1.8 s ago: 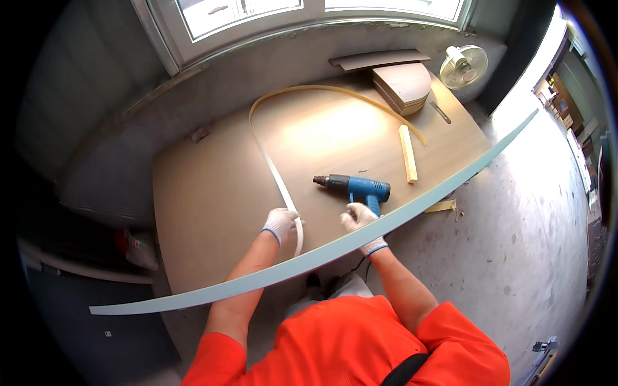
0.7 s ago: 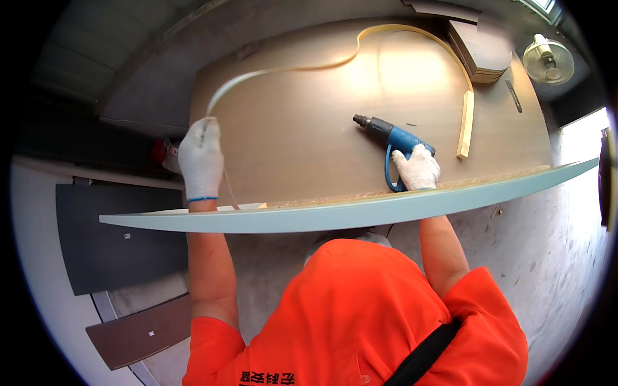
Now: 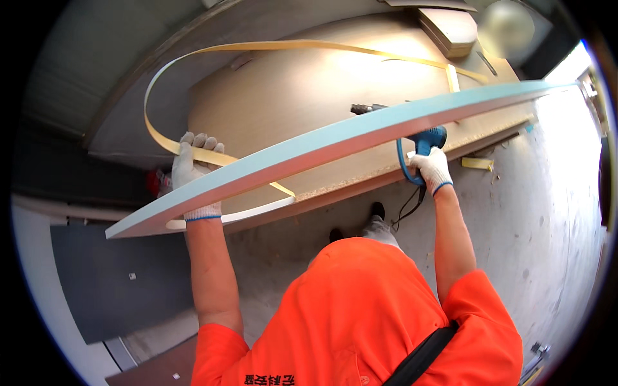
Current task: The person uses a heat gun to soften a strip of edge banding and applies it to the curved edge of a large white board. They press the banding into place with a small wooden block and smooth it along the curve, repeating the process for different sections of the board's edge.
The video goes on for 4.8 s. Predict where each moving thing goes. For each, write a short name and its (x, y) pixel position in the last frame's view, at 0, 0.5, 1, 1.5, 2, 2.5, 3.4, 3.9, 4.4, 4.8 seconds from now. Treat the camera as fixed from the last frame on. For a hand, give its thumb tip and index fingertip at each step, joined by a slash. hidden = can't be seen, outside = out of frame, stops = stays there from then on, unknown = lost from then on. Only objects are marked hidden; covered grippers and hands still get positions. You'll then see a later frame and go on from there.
blue heat gun: (417, 130) (396, 163) (380, 159) (366, 163) (360, 168) (359, 172) (359, 170) (352, 166) (358, 178) (359, 190)
long edge banding strip: (212, 48) (226, 54) (231, 72) (229, 70) (226, 69) (228, 73) (237, 70) (227, 71) (223, 68) (225, 62)
left hand: (183, 143)/(191, 134) (182, 164)/(191, 156) (183, 185)/(195, 181) (187, 188)/(195, 184) (183, 188)/(188, 184) (184, 190)/(187, 184) (183, 189)/(187, 184) (179, 190)/(187, 180) (169, 180)/(177, 166) (166, 172)/(175, 164)
right hand: (410, 158)/(415, 156) (407, 201)/(414, 187) (395, 179)/(405, 175) (379, 173)/(388, 160) (374, 186)/(382, 176) (376, 191)/(382, 182) (375, 188)/(383, 180) (367, 185)/(376, 174) (374, 198)/(381, 188) (370, 211)/(379, 203)

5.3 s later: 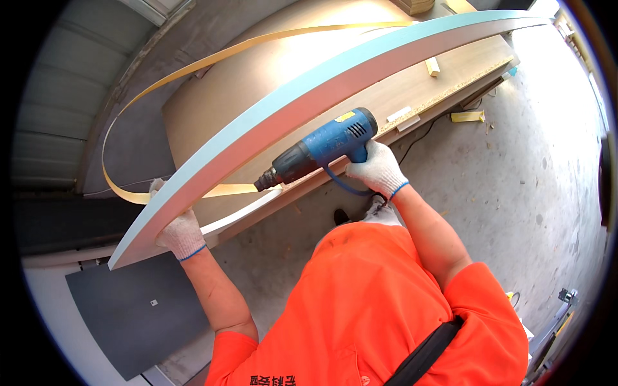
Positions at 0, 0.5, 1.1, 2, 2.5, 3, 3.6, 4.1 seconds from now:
blue heat gun: (328, 144) (328, 138) (324, 130) (331, 132) (342, 143) (340, 133) (336, 123) (336, 139)
long edge banding strip: (179, 74) (174, 88) (205, 82) (172, 101) (168, 111) (175, 102) (159, 105) (154, 108)
left hand: (167, 195)/(159, 186) (169, 203)/(165, 196) (162, 209)/(169, 204) (163, 209)/(170, 201) (168, 210)/(178, 204) (169, 207)/(176, 200) stops
right hand: (351, 167)/(358, 155) (356, 150)/(361, 142) (355, 140)/(359, 133) (340, 146)/(347, 131) (357, 150)/(366, 142) (347, 150)/(357, 136) (342, 147)/(350, 130) (353, 145)/(359, 130)

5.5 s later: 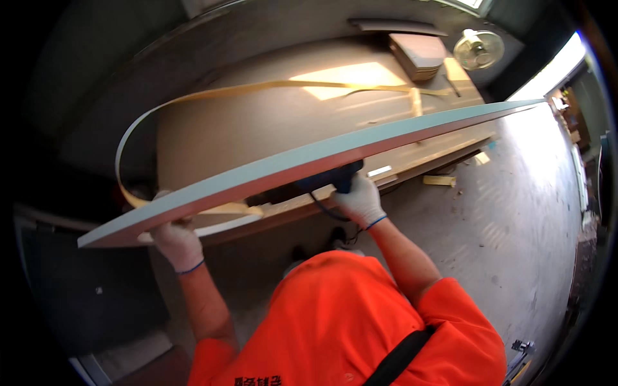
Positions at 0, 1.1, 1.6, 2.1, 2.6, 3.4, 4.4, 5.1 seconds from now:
blue heat gun: (323, 180) (319, 187) (317, 188) (312, 185) (317, 188) (318, 188) (309, 184) (317, 189)
right hand: (335, 193)/(343, 184) (339, 197)/(344, 187) (336, 200)/(343, 190) (328, 193)/(336, 180) (336, 198)/(341, 185) (336, 203)/(343, 193) (323, 193)/(330, 175) (336, 199)/(343, 185)

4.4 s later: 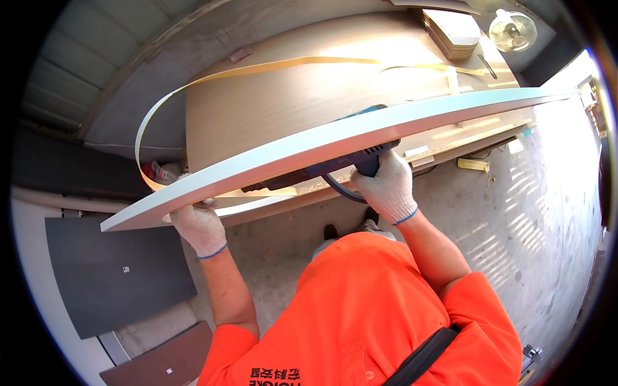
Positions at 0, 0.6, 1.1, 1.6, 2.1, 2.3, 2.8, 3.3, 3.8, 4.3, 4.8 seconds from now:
blue heat gun: (343, 162) (351, 167) (354, 166) (354, 167) (334, 165) (331, 168) (337, 166) (336, 164) (333, 164) (343, 166) (344, 166)
long edge banding strip: (209, 77) (208, 79) (207, 81) (203, 86) (209, 89) (207, 91) (208, 88) stops
left hand: (176, 188)/(188, 175) (174, 188)/(185, 176) (178, 189)/(185, 181) (168, 193)/(177, 184) (174, 194)/(175, 185) (177, 197)/(174, 185) (169, 196)/(172, 183) (164, 196)/(172, 182) (164, 193)/(173, 178) stops
right hand: (358, 172)/(365, 154) (371, 179)/(378, 164) (375, 182)/(383, 169) (372, 184)/(381, 174) (365, 165)/(367, 159) (363, 168)/(365, 161) (366, 172)/(372, 167) (361, 172)/(365, 162) (358, 174)/(364, 157) (366, 181)/(371, 169) (367, 183)/(372, 172)

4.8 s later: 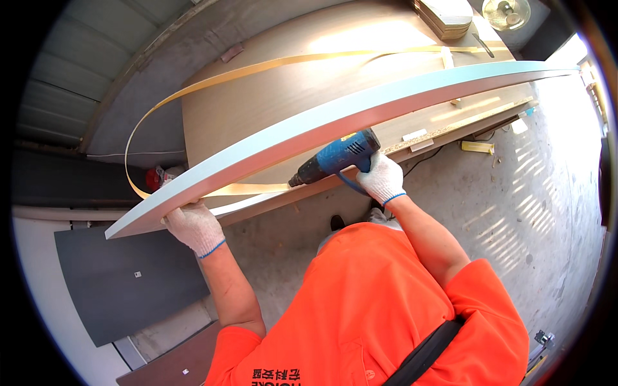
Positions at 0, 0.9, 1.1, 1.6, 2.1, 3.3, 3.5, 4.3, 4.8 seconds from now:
blue heat gun: (340, 155) (334, 153) (327, 154) (338, 155) (337, 155) (336, 152) (343, 152) (401, 103) (432, 65)
long edge banding strip: (196, 87) (193, 84) (194, 83) (191, 84) (190, 83) (191, 79) (191, 79) (202, 71) (203, 50)
left hand: (163, 193)/(170, 179) (164, 191)/(167, 175) (165, 191)/(167, 176) (164, 191)/(166, 176) (164, 189)/(167, 176) (169, 186)/(172, 172) (167, 187)/(171, 173) (182, 186)/(179, 174) (243, 151)/(244, 142)
right hand: (365, 172)/(369, 160) (355, 171)/(363, 155) (349, 168)/(357, 151) (365, 169)/(369, 158) (361, 171)/(367, 158) (362, 164)/(368, 147) (369, 168)/(374, 154) (416, 122)/(422, 120) (390, 110)/(389, 87)

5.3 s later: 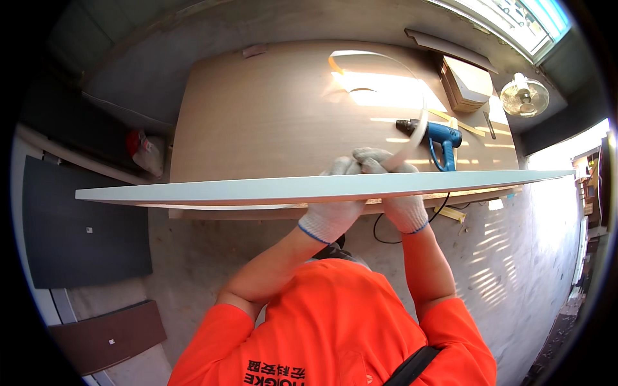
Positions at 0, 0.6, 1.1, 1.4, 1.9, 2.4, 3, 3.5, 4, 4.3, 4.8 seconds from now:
long edge banding strip: (417, 135) (446, 119) (443, 129) (443, 131) (444, 135) (443, 136) (445, 139) (449, 142) stops
left hand: (364, 185)/(359, 170) (262, 215)/(255, 206) (263, 210)/(262, 203) (267, 212)/(265, 205) (293, 234)/(295, 212) (300, 234)/(306, 211) (341, 236)/(347, 209) (323, 238)/(326, 211) (326, 214)/(324, 203) (326, 208)/(325, 202) (346, 217)/(344, 204)
right hand: (365, 165)/(360, 156) (405, 179)/(398, 176) (403, 186)/(397, 182) (401, 185)/(395, 183) (401, 188)/(396, 185) (398, 188)/(394, 185) (399, 190)/(393, 189) (399, 188)/(392, 188) (397, 192)/(394, 187) (400, 190)/(394, 189) (395, 192)/(393, 191)

